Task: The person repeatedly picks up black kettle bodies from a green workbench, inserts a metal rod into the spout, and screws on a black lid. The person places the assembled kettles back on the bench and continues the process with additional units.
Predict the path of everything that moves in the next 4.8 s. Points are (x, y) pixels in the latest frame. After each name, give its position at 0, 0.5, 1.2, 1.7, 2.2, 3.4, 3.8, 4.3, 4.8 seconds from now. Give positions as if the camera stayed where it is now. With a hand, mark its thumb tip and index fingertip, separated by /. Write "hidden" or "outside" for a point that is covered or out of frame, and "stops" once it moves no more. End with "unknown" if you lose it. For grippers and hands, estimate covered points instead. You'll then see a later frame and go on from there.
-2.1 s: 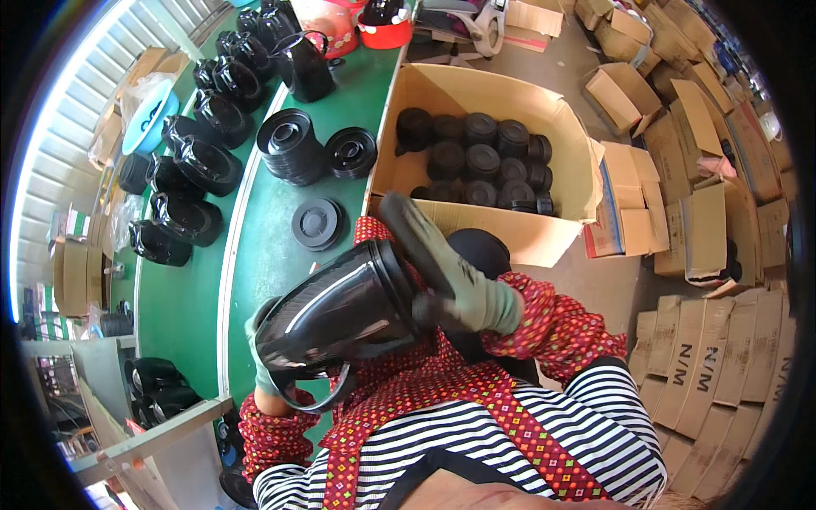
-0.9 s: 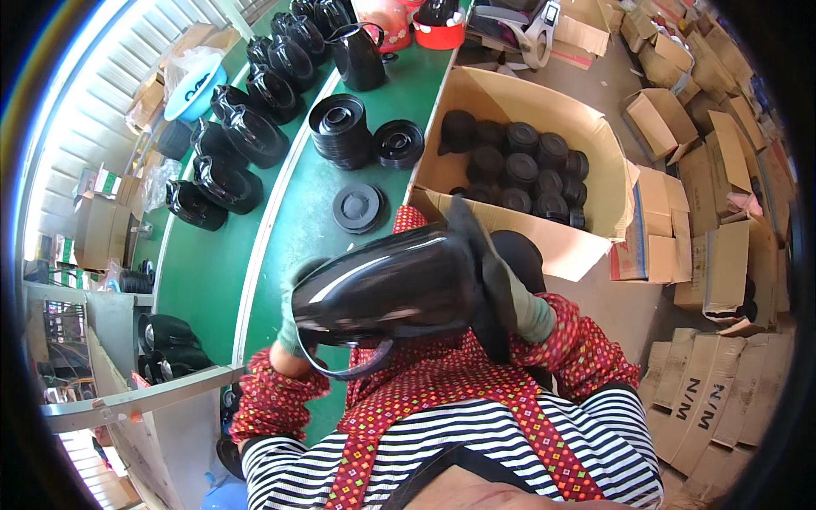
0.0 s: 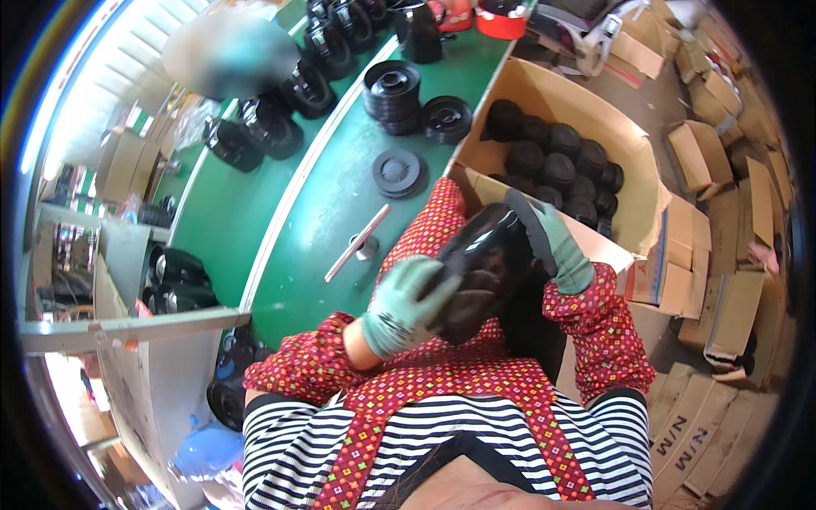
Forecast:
black kettle body: (482, 270) (484, 293) (490, 205) (490, 205) hidden (470, 272) (402, 216) (244, 173) (250, 168)
metal T-handle wrench: (360, 244) (362, 237) (494, 173) (497, 187) hidden (360, 247) (340, 249) stops
round black base lid: (527, 233) (481, 252) (487, 193) (487, 193) hidden (471, 228) hidden hidden hidden
left hand: (443, 314)/(459, 278) (349, 269)/(336, 221) (475, 216)/(488, 169) (547, 291)/(554, 256) (492, 244)/(497, 180) (354, 255)/(345, 249) (390, 308)/(370, 246) (254, 176)/(254, 183) (186, 243)/(165, 257)
right hand: (508, 209)/(501, 201) (497, 258)/(506, 246) (466, 198)/(459, 182) (469, 227)/(459, 211) (489, 248)/(497, 214) (489, 273)/(499, 235) (460, 141)/(434, 149) (412, 194)/(403, 188) (449, 191)/(439, 189)

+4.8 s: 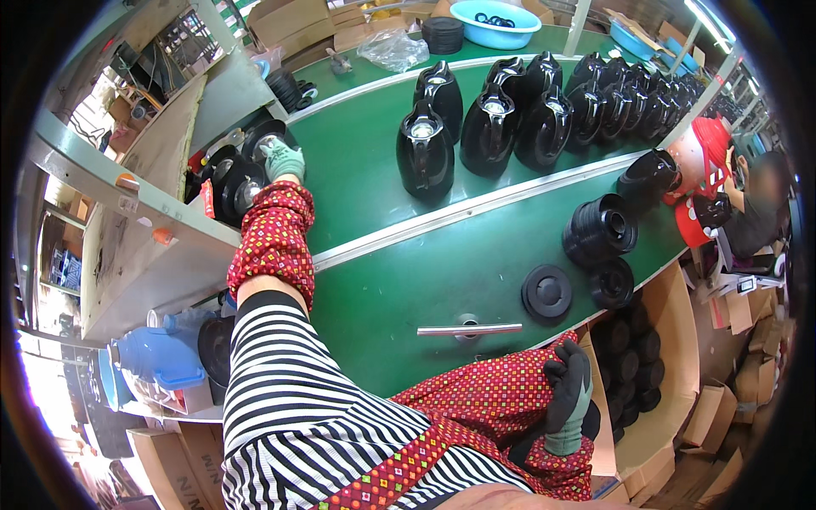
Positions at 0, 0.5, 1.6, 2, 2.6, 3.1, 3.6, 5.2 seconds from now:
black kettle body: (270, 145) (374, 209) (459, 340) (462, 342) (525, 390) (557, 420) (555, 431) (563, 416)
round black base lid: (547, 293) (547, 293) (542, 291) (552, 311) (589, 408) (604, 446) (598, 439) (605, 442)
left hand: (300, 146)/(268, 138) (364, 235)/(363, 215) (455, 364)/(466, 316) (453, 361)/(463, 318) (492, 379)/(506, 347) (503, 379)/(510, 340) (511, 399)/(533, 351) (527, 366)/(540, 341)
right hand: (579, 359)/(568, 343) (499, 323)/(511, 287) (516, 310)/(539, 268) (542, 319)/(567, 275) (583, 432)/(600, 367) (612, 453)/(631, 391) (608, 427)/(591, 381) (612, 430)/(618, 397)

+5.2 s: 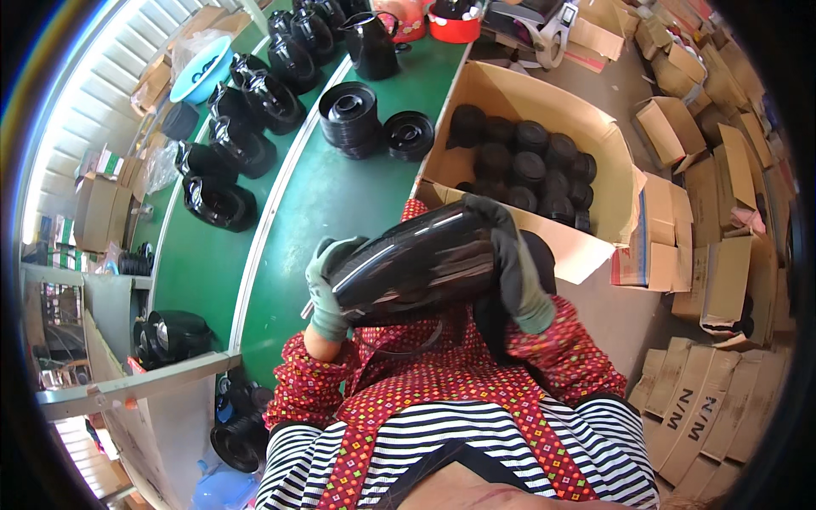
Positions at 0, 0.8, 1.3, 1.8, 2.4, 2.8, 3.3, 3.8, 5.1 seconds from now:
black kettle body: (414, 268) (463, 309) (454, 281) stops
metal T-handle wrench: (309, 309) (332, 277) (418, 223) (454, 217) (453, 228) (453, 235) (452, 228) (459, 235) (450, 210)
round black base lid: (495, 245) (456, 270) (452, 256) stops
left hand: (368, 262)/(358, 238) (319, 309)/(306, 273) (399, 276)/(404, 219) (516, 296)/(525, 258) (518, 265)/(487, 197) (437, 230)/(450, 210) (442, 231)/(452, 202) (431, 261)/(432, 225) (519, 277)/(541, 234)
right hand: (489, 229)/(466, 202) (462, 254)/(473, 256) (420, 218)/(406, 198) (446, 245)/(434, 224) (437, 259)/(425, 238) (469, 263)/(463, 224) (479, 251)/(466, 221) (404, 181)/(366, 196) (446, 225)/(421, 204)

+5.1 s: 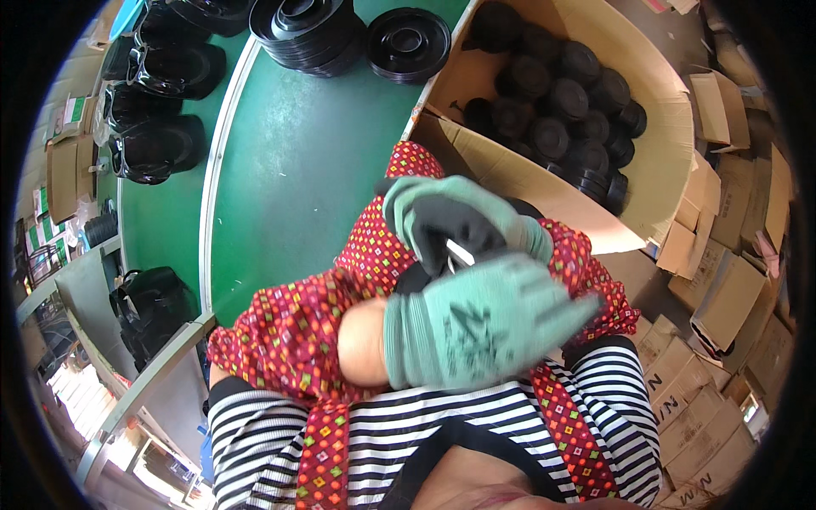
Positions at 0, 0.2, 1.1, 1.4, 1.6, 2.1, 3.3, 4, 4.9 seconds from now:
black kettle body: (447, 348) (447, 348) (471, 234) (385, 244) (315, 250) (150, 209) (124, 164) stops
metal T-handle wrench: (459, 255) (337, 202) (277, 218) stops
stack of black lids: hidden hidden hidden hidden hidden (423, 147) (522, 81) (498, 84) (564, 100)
left hand: (535, 354)/(587, 302) (464, 216)/(509, 149) (401, 366)/(370, 308) (350, 352)/(333, 332) (304, 348)/(286, 332) (141, 244)/(143, 240) (525, 67)/(491, 60) (506, 76)/(504, 71) (562, 80)/(545, 75)
right hand: (450, 245)/(412, 193) (522, 197)/(481, 161) (565, 176)/(500, 154) (442, 186)/(401, 172) (335, 225)/(307, 196) (422, 201)/(400, 193) (498, 108)/(502, 111) (495, 116)/(509, 125) (582, 123)/(572, 123)

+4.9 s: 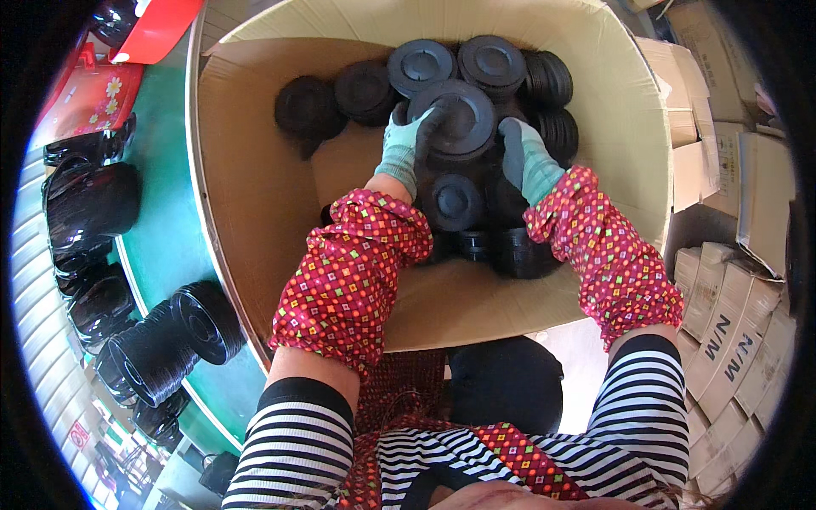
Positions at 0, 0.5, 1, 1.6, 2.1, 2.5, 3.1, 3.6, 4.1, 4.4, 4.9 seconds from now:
black kettle body: (219, 478) (219, 478) (219, 478) (219, 478) (219, 478) (219, 478) (219, 478) (219, 478) (212, 461) (215, 469) outside
stack of black lids: (454, 127) (407, 134) (395, 135) (384, 121) (192, 365) (202, 346) (181, 453) (216, 360) (204, 387) stops
short stack of black lids: hidden hidden hidden hidden (263, 367) (257, 349) (231, 379) stops
left hand: (435, 109)/(420, 105) (381, 118)/(381, 109) (351, 121)/(366, 116) (316, 125)/(335, 106) (170, 436)/(137, 411) (167, 427)/(161, 395) (149, 442)/(149, 408) (180, 371)/(183, 342) (217, 433)/(206, 449) (222, 439)/(211, 447) outside
right hand: (502, 125)/(492, 130) (466, 131)/(451, 134) (464, 120)/(454, 123) (463, 108)/(455, 106) (282, 235)/(266, 231) (254, 245)/(260, 235) (149, 468)/(147, 406) (185, 323)/(197, 320) (213, 413)/(217, 389) (246, 468)/(241, 437) outside/(285, 492)

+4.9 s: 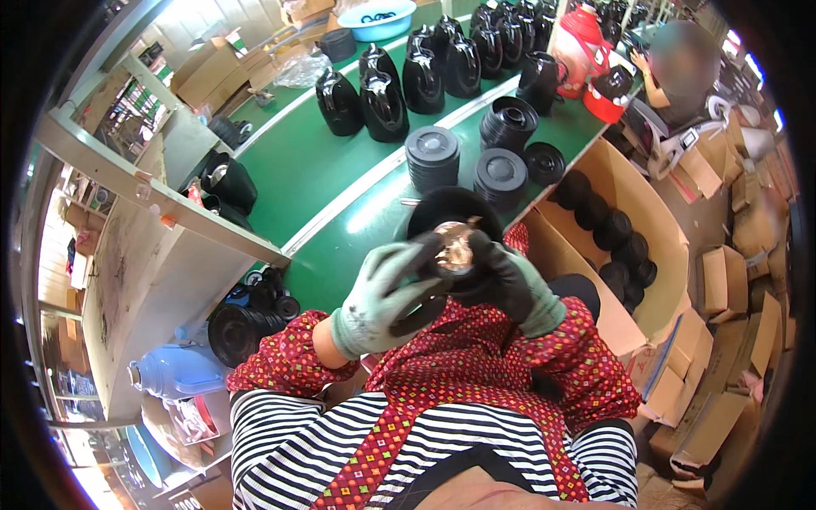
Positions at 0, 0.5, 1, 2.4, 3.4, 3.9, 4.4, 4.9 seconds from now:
black kettle body: (455, 245) (482, 315) (427, 262) (548, 285) (552, 305) (562, 304) (538, 309) (512, 286)
round black base lid: (501, 170) (501, 170) (500, 173) (599, 303) (576, 315) (600, 320) (583, 316) (562, 305)
left hand: (425, 300)/(425, 264) (454, 304)/(483, 295) (418, 265)/(428, 250) (474, 289)/(474, 239) (489, 265)/(505, 234) (475, 269)/(491, 244) (493, 306)/(510, 274) (452, 259)/(458, 236)
right hand: (483, 233)/(454, 238) (539, 319)/(489, 258) (481, 197)/(489, 153) (600, 321)/(594, 241) (588, 271)/(551, 258) (596, 321)/(590, 265) (532, 377)/(572, 296) (558, 308)/(566, 274)

